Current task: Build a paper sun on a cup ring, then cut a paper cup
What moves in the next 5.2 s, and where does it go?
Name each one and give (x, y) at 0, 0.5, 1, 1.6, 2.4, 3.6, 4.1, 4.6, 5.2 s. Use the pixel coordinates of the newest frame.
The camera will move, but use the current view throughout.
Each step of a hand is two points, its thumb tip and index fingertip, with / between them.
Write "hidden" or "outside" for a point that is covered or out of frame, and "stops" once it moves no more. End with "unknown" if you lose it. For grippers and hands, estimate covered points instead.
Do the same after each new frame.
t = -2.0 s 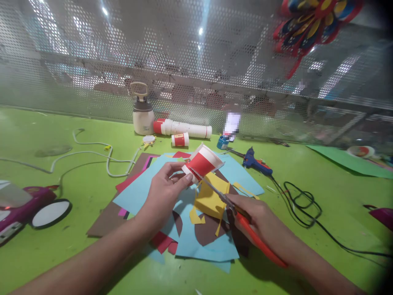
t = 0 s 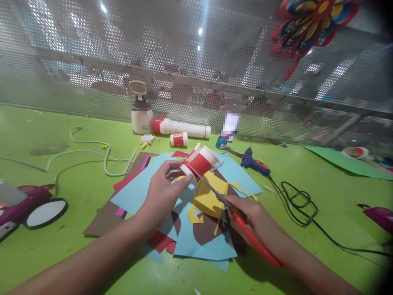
red and white paper cup wall: (203, 161) (203, 159) (206, 161) (198, 159) (199, 160) (194, 156) (202, 166) (206, 169) (206, 176)
right hand: (228, 213)/(219, 215) (226, 213)/(214, 208) (226, 213)/(217, 215) (227, 212)/(219, 217) (230, 216)/(217, 209) (229, 215)/(218, 210) (232, 216)/(218, 206) (233, 215)/(220, 208) (234, 215)/(226, 221)

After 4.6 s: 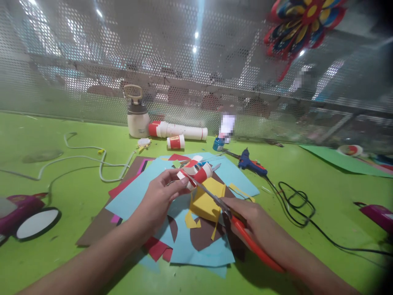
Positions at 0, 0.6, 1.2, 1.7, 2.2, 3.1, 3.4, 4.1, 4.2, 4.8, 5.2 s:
orange-handled scissors: (227, 210) (229, 211) (223, 209) (237, 190) (231, 184) (244, 210) (246, 208) (258, 189) (257, 187) (244, 175) (235, 189)
red and white paper cup (base section): (186, 179) (186, 180) (162, 160) (174, 174) (199, 194) (187, 175) (188, 174) (202, 177) (203, 175) (194, 174) (187, 168)
left hand: (189, 176)/(188, 172) (190, 177)/(188, 173) (167, 158)/(159, 151) (171, 164)/(178, 166) (199, 188)/(208, 181) (184, 172)/(193, 167) (184, 174)/(189, 163) (207, 186)/(203, 159) (211, 188)/(204, 158) (190, 175)/(193, 162) (192, 179)/(179, 153)
right hand: (229, 218)/(216, 211) (230, 218)/(223, 224) (233, 215)/(218, 205) (241, 197)/(227, 186) (238, 193)/(231, 180) (235, 219)/(227, 203) (250, 221)/(229, 215) (246, 199)/(237, 184) (248, 191)/(234, 179) (230, 183)/(225, 172) (222, 205)/(223, 183)

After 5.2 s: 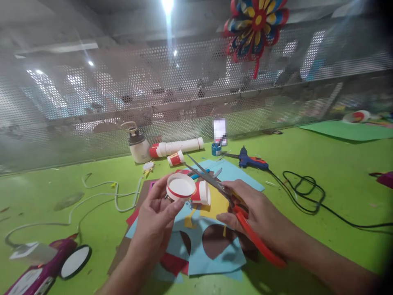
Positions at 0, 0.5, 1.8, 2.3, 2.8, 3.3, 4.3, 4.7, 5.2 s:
orange-handled scissors: (228, 196) (221, 209) (220, 207) (221, 206) (221, 204) (219, 206) stops
red and white paper cup (base section): (181, 188) (184, 194) (185, 194) (186, 194) (186, 193) (185, 194) (176, 187) (175, 184) (181, 192)
left hand: (185, 198)/(173, 176) (195, 210)/(173, 185) (193, 204)/(180, 183) (191, 204)/(180, 183) (189, 197)/(182, 180) (184, 191)/(188, 185) (169, 184)/(176, 182) (173, 188)/(171, 179) (187, 205)/(171, 182)
right hand: (218, 213)/(218, 192) (209, 235)/(212, 208) (214, 223)/(210, 213) (211, 221)/(211, 209) (213, 215)/(210, 209) (211, 216)/(211, 210) (209, 218)/(214, 215) (210, 217)/(214, 211) (210, 227)/(211, 208)

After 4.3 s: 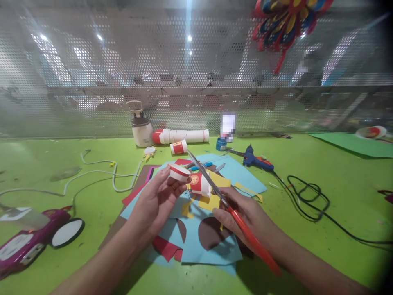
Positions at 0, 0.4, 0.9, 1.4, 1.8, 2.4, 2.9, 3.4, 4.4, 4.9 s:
red and white paper cup (base section): (179, 173) (179, 169) (185, 177) (187, 180) stops
left hand: (173, 169)/(179, 168) (177, 173)/(175, 163) (190, 192)/(176, 166) (192, 194)/(179, 167) (195, 197)/(179, 170) (194, 198)/(176, 171) (194, 198)/(175, 171) (193, 198)/(174, 171) (191, 195)/(174, 169) (195, 199)/(177, 168)
right hand: (211, 209)/(215, 206) (212, 208)/(216, 203) (210, 218)/(214, 199) (210, 219)/(215, 203) (210, 219)/(212, 204) (210, 221)/(213, 205) (210, 220)/(213, 206) (209, 219)/(212, 204) (210, 219)/(214, 203) (211, 222)/(212, 203)

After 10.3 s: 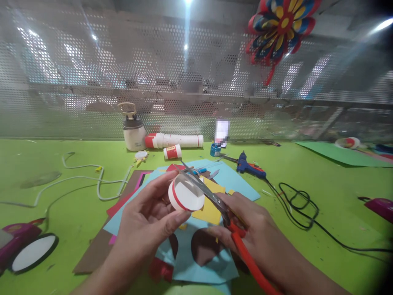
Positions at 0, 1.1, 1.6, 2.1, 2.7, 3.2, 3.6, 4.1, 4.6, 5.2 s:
left hand: (189, 208)/(176, 175) (187, 207)/(178, 177) (188, 208)/(180, 179) (183, 205)/(181, 180) (181, 203)/(183, 180) (176, 200)/(182, 181) (176, 196)/(183, 180) stops

